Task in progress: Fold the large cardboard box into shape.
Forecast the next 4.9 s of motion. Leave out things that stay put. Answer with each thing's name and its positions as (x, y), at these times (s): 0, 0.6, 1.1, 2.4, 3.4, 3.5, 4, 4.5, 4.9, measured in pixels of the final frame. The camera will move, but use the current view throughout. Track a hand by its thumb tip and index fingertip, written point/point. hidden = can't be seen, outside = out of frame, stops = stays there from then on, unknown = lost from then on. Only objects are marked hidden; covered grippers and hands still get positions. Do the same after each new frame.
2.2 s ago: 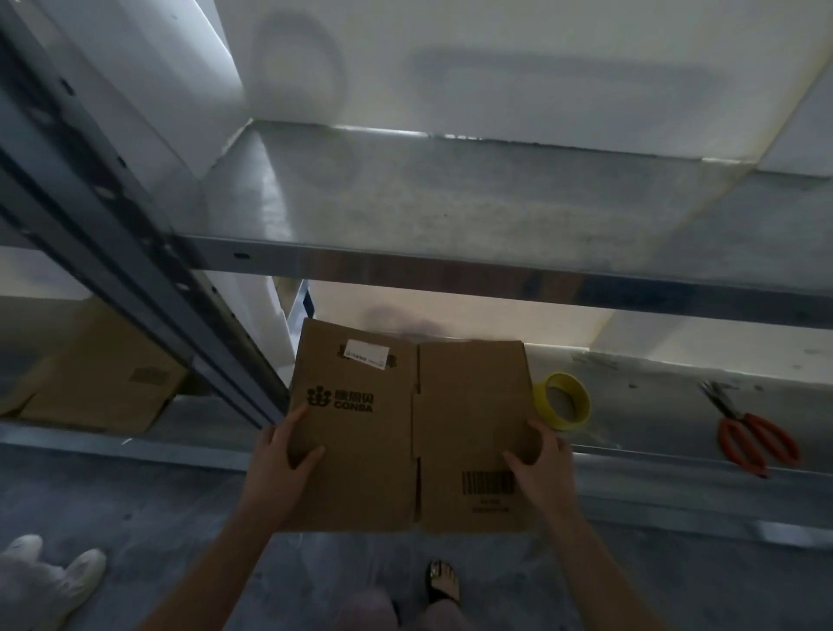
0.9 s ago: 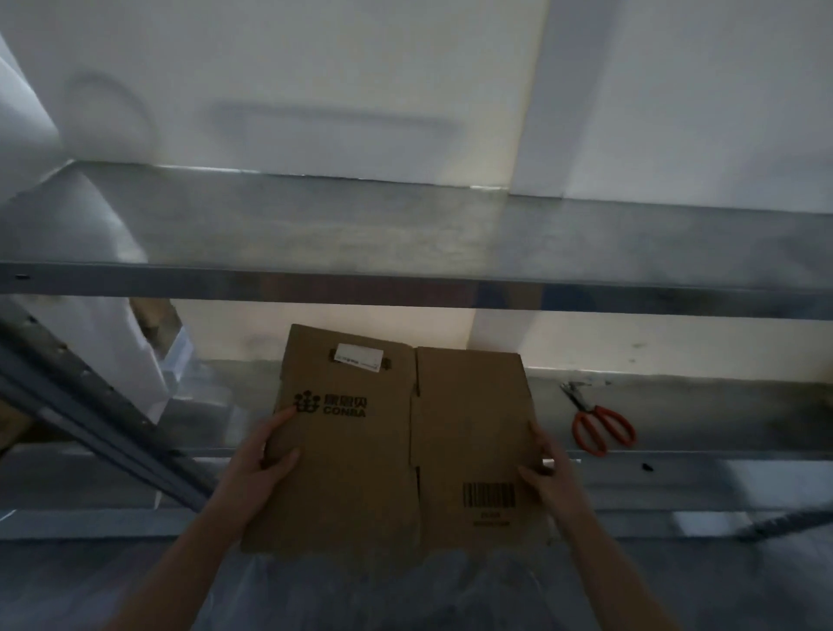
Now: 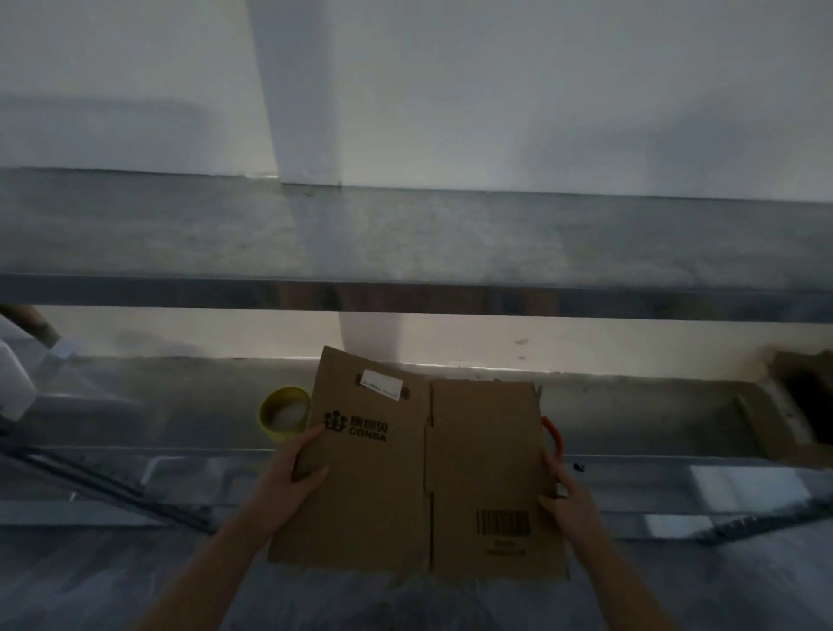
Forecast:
large brown cardboard box with white labels: (424, 471) (423, 440) (413, 395) (473, 406) (471, 411) (471, 421) (476, 424) (480, 417) (475, 423)
left hand: (327, 468)/(325, 428) (317, 458)/(298, 401) (301, 441)/(294, 396) (353, 392)/(348, 371) (359, 408)/(354, 380) (355, 416)/(355, 393) (358, 398)/(320, 354) (367, 389)/(333, 354) (348, 400)/(352, 401)
right hand: (542, 506)/(543, 453) (531, 461)/(548, 406) (528, 432)/(545, 391) (567, 395)/(600, 361) (581, 425)/(587, 407) (579, 432)/(587, 414) (588, 435)/(592, 416) (588, 420)/(591, 402) (581, 414)/(587, 397)

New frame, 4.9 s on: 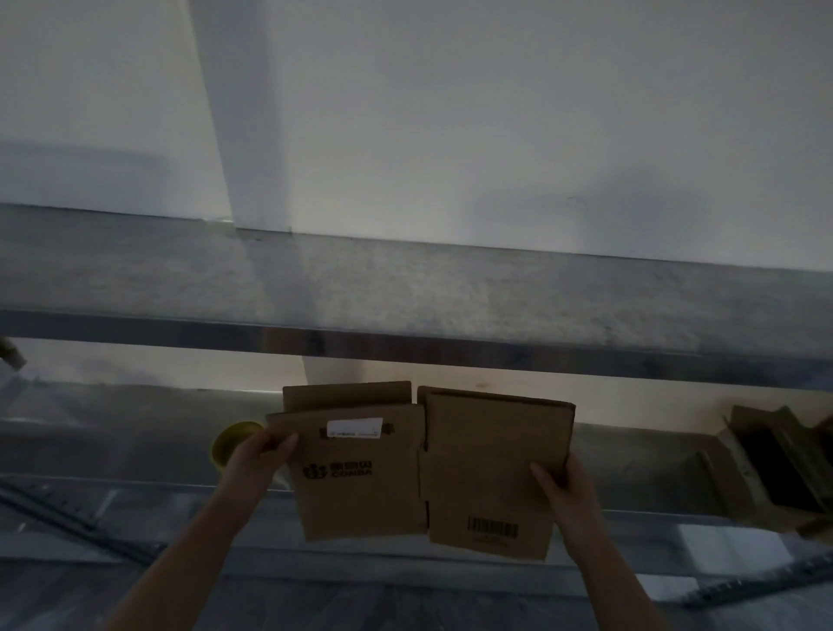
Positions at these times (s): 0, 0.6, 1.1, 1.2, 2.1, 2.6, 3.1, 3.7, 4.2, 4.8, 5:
large brown cardboard box with white labels: (422, 468) (413, 475) (417, 495) (419, 498) (458, 461) (448, 448) (444, 446) (439, 454) (448, 450) stops
left hand: (295, 438)/(299, 440) (276, 432)/(292, 427) (286, 414)/(304, 407) (293, 407)/(311, 401) (341, 375)/(338, 352) (414, 436)/(368, 351) (394, 439)/(394, 424) (361, 465)/(359, 429) (391, 469)/(391, 429) (384, 492)/(397, 467) (353, 486)/(349, 445)
right hand: (529, 462)/(537, 446) (529, 458)/(545, 421) (545, 457)/(532, 439) (545, 466)/(534, 447) (548, 468)/(566, 451) (519, 482)/(525, 476) (522, 491)/(527, 459) (518, 491)/(523, 464) (502, 468)/(512, 474) (481, 470)/(503, 437) (477, 482)/(500, 448)

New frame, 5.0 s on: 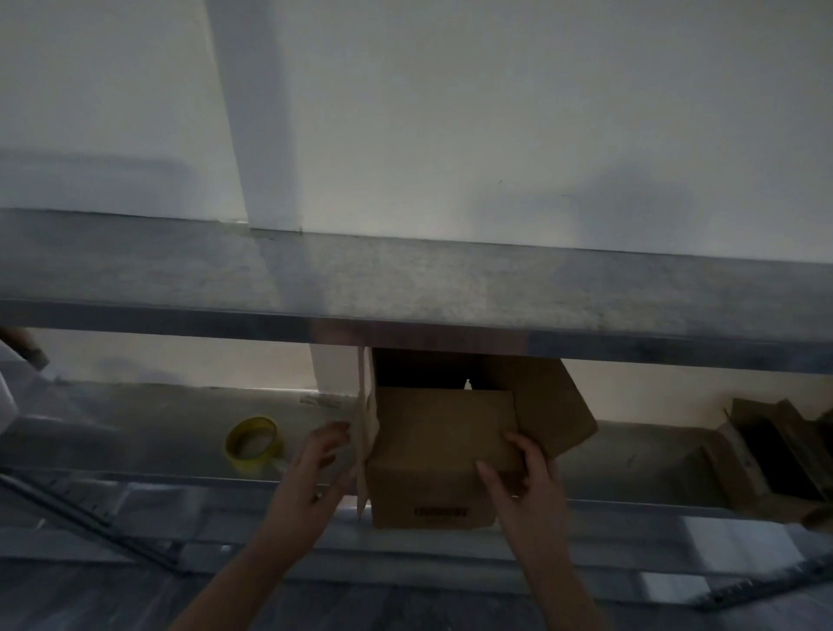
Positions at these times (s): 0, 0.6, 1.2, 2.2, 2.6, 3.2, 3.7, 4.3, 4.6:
large brown cardboard box with white labels: (453, 433) (437, 448) (447, 440) (418, 443) (404, 437) (417, 432) (422, 440) (420, 428) (420, 443)
left hand: (361, 470)/(357, 431) (389, 507)/(359, 452) (340, 453)/(338, 387) (352, 471)/(323, 405) (341, 470)/(346, 426) (356, 435)/(359, 418) (371, 445)/(355, 396) (382, 442)/(365, 378) (382, 464)/(361, 395)
right hand: (480, 466)/(501, 435) (477, 485)/(492, 450) (505, 461)/(514, 428) (474, 483)/(503, 440) (474, 447)/(478, 411) (462, 450)/(471, 416) (476, 462)/(498, 416) (464, 457)/(482, 416) (468, 478)/(484, 435)

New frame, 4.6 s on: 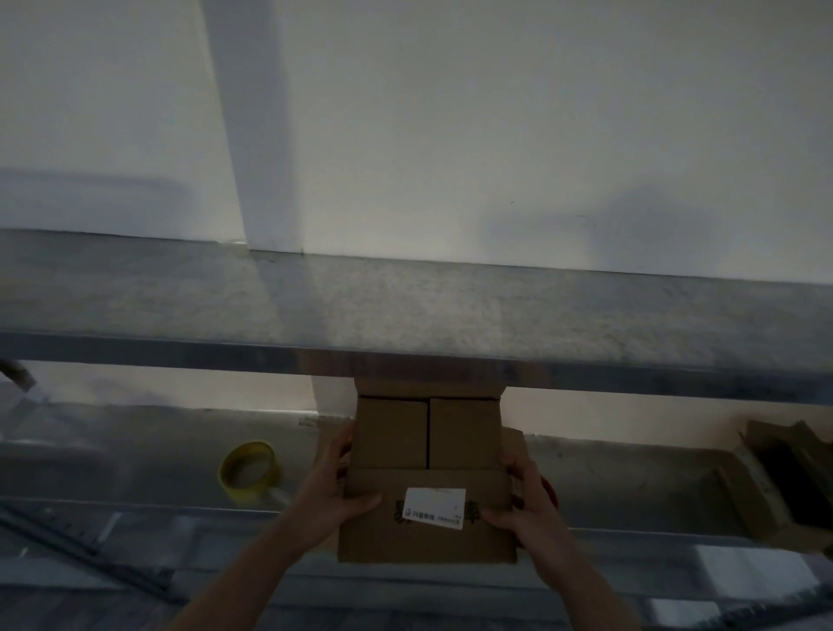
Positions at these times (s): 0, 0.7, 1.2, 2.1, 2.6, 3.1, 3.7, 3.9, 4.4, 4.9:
large brown cardboard box with white labels: (427, 475) (427, 469) (424, 477) (442, 515) (437, 511) (433, 461) (429, 460) (429, 464) (429, 470) (430, 456)
left hand: (387, 499)/(364, 424) (387, 435)/(375, 379) (375, 464)/(374, 412) (401, 518)/(387, 452) (398, 502)/(384, 446) (391, 459)/(379, 400) (394, 460)/(377, 398) (394, 471)/(376, 403) (393, 488)/(378, 412) (385, 412)/(374, 374)
right hand: (477, 512)/(494, 464) (475, 492)/(507, 414) (469, 495)/(502, 419) (481, 506)/(509, 455) (482, 493)/(504, 450) (478, 451)/(502, 406) (472, 448)/(491, 406) (471, 460)/(494, 410) (473, 479)/(495, 426) (482, 418)/(507, 382)

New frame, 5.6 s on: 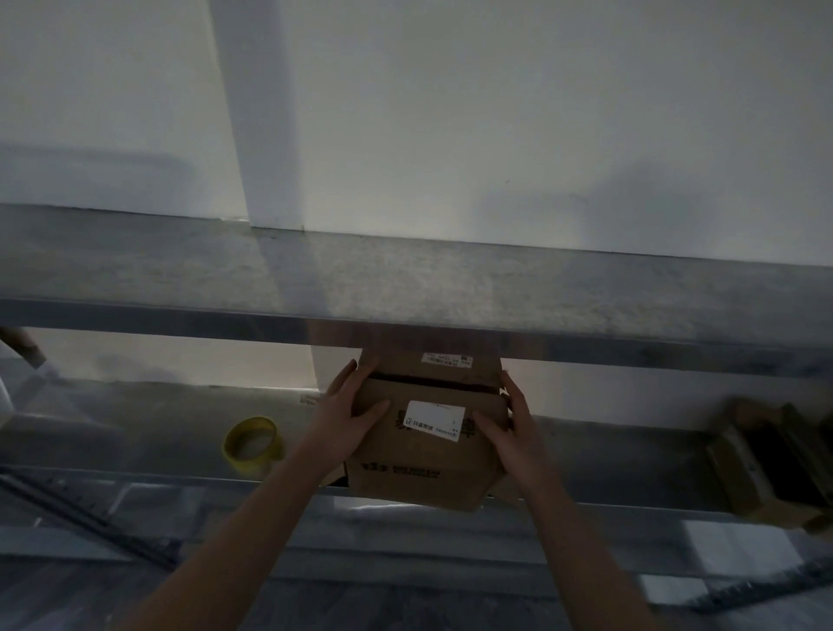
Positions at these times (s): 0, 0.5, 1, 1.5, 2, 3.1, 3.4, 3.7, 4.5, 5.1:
large brown cardboard box with white labels: (424, 428) (418, 432) (399, 472) (399, 502) (416, 485) (406, 480) (416, 480) (428, 484) (399, 494) (409, 465)
left hand: (386, 399)/(374, 355) (364, 402)/(360, 359) (198, 473)/(215, 429) (222, 481)/(243, 442) (301, 557)/(319, 517) (325, 489)/(348, 457) (327, 486)/(347, 453) (332, 488)/(343, 452) (358, 593)/(354, 460) (376, 516)/(364, 423)
right hand: (472, 409)/(497, 370) (461, 424)/(479, 376) (225, 500)/(231, 455) (333, 478)/(333, 437) (352, 467)/(341, 425) (406, 447)/(408, 411) (467, 525)/(492, 462) (463, 520)/(496, 457) (453, 521)/(489, 465) (460, 459)/(487, 422)

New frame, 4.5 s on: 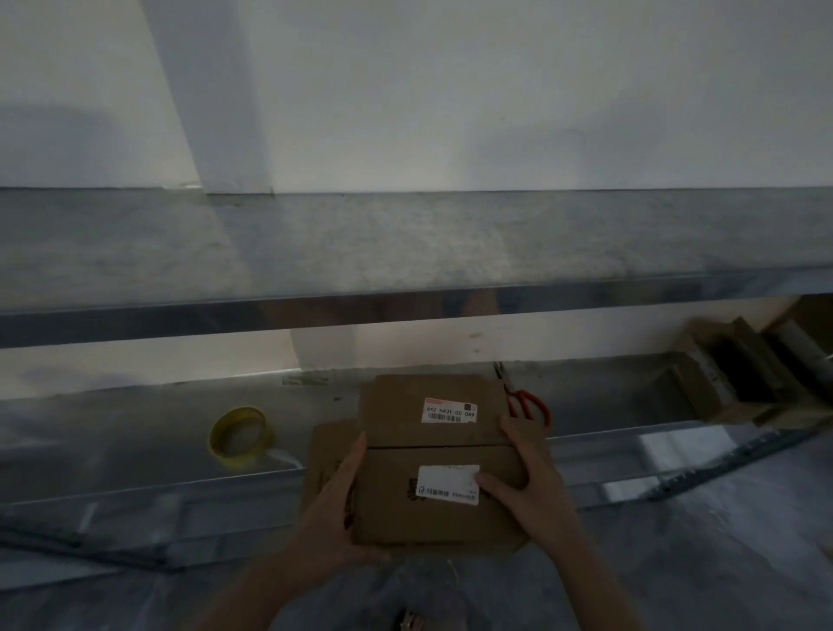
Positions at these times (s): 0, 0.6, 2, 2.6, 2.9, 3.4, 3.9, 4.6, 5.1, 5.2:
large brown cardboard box with white labels: (432, 466) (432, 434) (440, 440) (439, 436) (437, 389) (417, 393) (422, 386) (419, 388) stops
left hand: (398, 564)/(366, 437) (398, 487)/(367, 398) (400, 509)/(369, 416) (395, 485)/(368, 402) (387, 439)/(360, 332) (379, 433)/(366, 349) (375, 389)/(368, 324) (382, 409)/(358, 333) stops
right hand: (476, 477)/(501, 418) (468, 416)/(487, 376) (464, 449)/(491, 388) (473, 450)/(500, 387) (480, 381)/(509, 319) (457, 367)/(480, 321) (471, 341)/(479, 316) (456, 379)/(485, 323) (465, 385)/(491, 337) (464, 382)/(489, 336)

